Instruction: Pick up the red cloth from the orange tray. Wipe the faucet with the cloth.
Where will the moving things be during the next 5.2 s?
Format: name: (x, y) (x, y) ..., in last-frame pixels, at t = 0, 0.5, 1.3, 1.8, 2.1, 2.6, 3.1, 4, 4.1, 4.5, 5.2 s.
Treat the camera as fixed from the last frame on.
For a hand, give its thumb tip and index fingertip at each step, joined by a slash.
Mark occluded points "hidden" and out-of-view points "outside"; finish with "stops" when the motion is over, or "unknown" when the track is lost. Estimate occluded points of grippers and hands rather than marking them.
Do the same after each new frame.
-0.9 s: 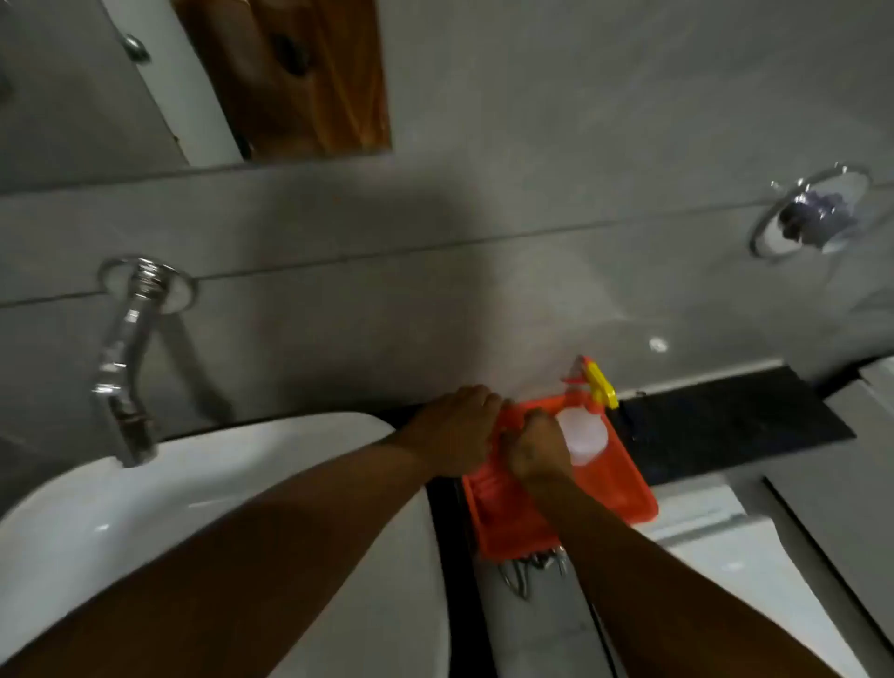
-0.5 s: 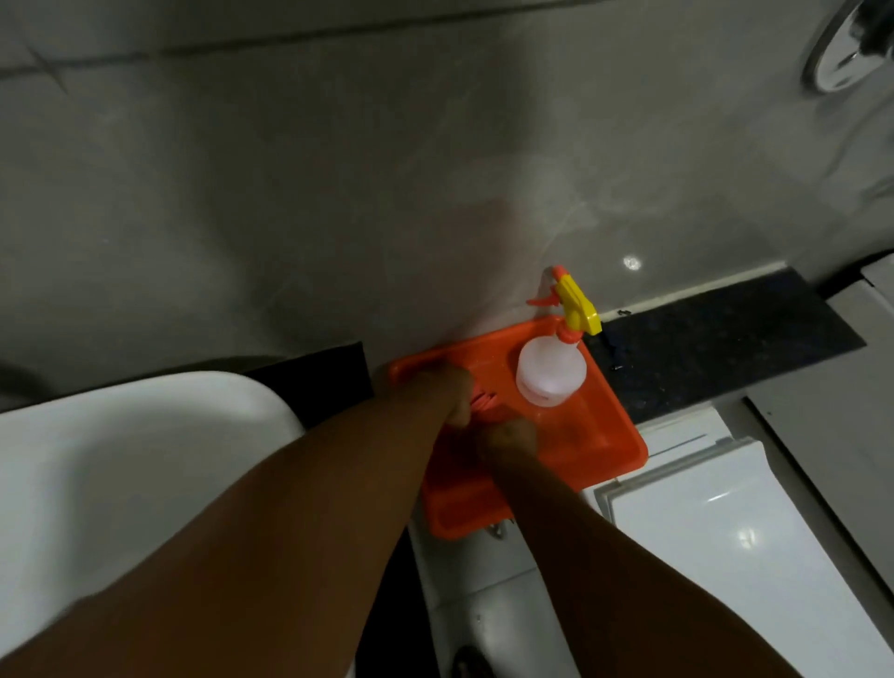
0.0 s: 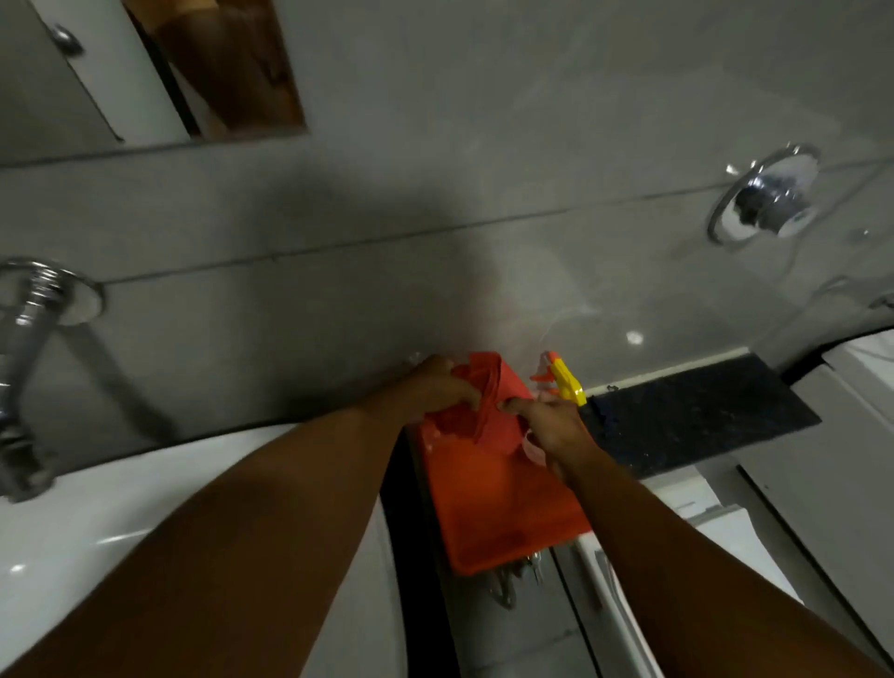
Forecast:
red cloth: (485, 403) outside outside (22, 355) (60, 285) outside (10, 484) outside outside outside (25, 343)
left hand: (473, 398)/(465, 374) outside (58, 334)/outside (36, 297)/(116, 314) (127, 358)/(129, 342) (69, 387)/(19, 382) outside/(96, 415) (106, 345)/(72, 284) (100, 355)/(84, 294) (59, 313)/(13, 264) (53, 316)/(68, 330)
right hand: (493, 398)/(504, 400) (60, 243)/(129, 235) (41, 182)/(32, 126) (164, 131)/outside (171, 127)/outside (163, 129)/outside (169, 125)/outside (162, 133)/outside (162, 133)/outside (166, 135)/outside (165, 143)/outside

